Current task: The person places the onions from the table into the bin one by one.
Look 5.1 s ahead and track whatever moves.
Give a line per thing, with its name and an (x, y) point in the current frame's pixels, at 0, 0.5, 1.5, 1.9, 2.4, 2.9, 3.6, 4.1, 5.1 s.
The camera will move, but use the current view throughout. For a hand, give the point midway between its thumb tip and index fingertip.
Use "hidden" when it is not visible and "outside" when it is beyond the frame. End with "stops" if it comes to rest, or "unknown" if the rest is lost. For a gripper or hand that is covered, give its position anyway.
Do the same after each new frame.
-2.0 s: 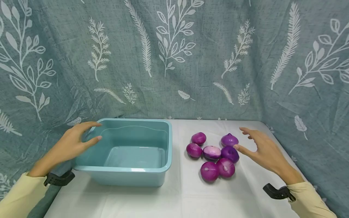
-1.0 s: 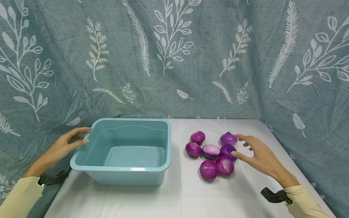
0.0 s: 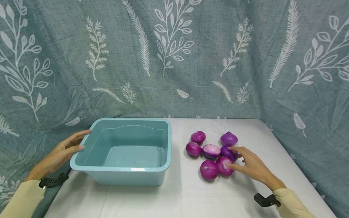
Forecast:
magenta onion with pale patch: (225, 167) (225, 167) (227, 163) (227, 154) (220, 147) (210, 144) (191, 140) (178, 140) (159, 141)
right hand: (229, 155) (225, 163) (229, 161) (230, 152) (223, 146) (214, 141) (196, 137) (185, 136) (169, 136)

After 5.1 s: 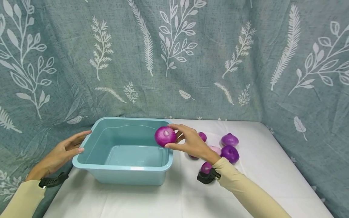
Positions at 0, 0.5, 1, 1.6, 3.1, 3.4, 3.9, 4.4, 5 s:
magenta onion with pale patch: (165, 137) (135, 157) stops
large magenta onion: (207, 169) (207, 169) (207, 169) (207, 169) (209, 170) (208, 167) (204, 158) (199, 152) (191, 146)
right hand: (171, 135) (176, 139) (198, 150) (212, 163) (212, 166) (211, 164) (208, 156) (203, 150) (196, 144)

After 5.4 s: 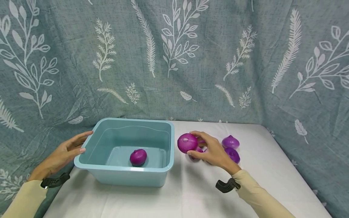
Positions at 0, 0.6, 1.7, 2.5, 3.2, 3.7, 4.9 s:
large magenta onion: (188, 144) (180, 137) (166, 138) (157, 163) stops
right hand: (192, 142) (185, 136) (172, 137) (194, 136) (228, 136) (233, 137) (237, 139)

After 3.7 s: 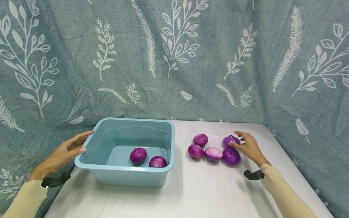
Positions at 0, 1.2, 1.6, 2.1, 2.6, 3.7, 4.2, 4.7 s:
light purple onion: (231, 142) (235, 140) (234, 137) (227, 134) (216, 131) (193, 125) (182, 124) (173, 124)
right hand: (234, 137) (238, 139) (238, 136) (231, 133) (220, 130) (198, 125) (188, 124) (178, 125)

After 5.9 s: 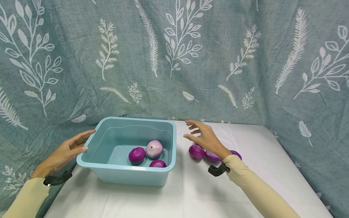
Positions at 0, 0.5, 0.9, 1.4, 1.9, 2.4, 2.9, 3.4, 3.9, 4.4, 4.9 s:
dark purple onion: (236, 156) (236, 156) (236, 156) (236, 156) (236, 156) (235, 160) (234, 153) (228, 145) (218, 139) (210, 134) (202, 131)
right hand: (189, 129) (216, 138) (229, 146) (235, 153) (235, 155) (235, 155) (235, 149) (230, 142) (221, 136) (213, 132) (206, 129)

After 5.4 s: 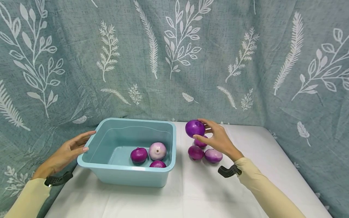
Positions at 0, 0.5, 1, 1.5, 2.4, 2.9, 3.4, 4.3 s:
dark purple onion: (195, 129) (186, 127) (178, 128) (169, 130) (139, 164) stops
right hand: (199, 128) (190, 126) (182, 127) (174, 129) (192, 132) (214, 141) (222, 148) (220, 153)

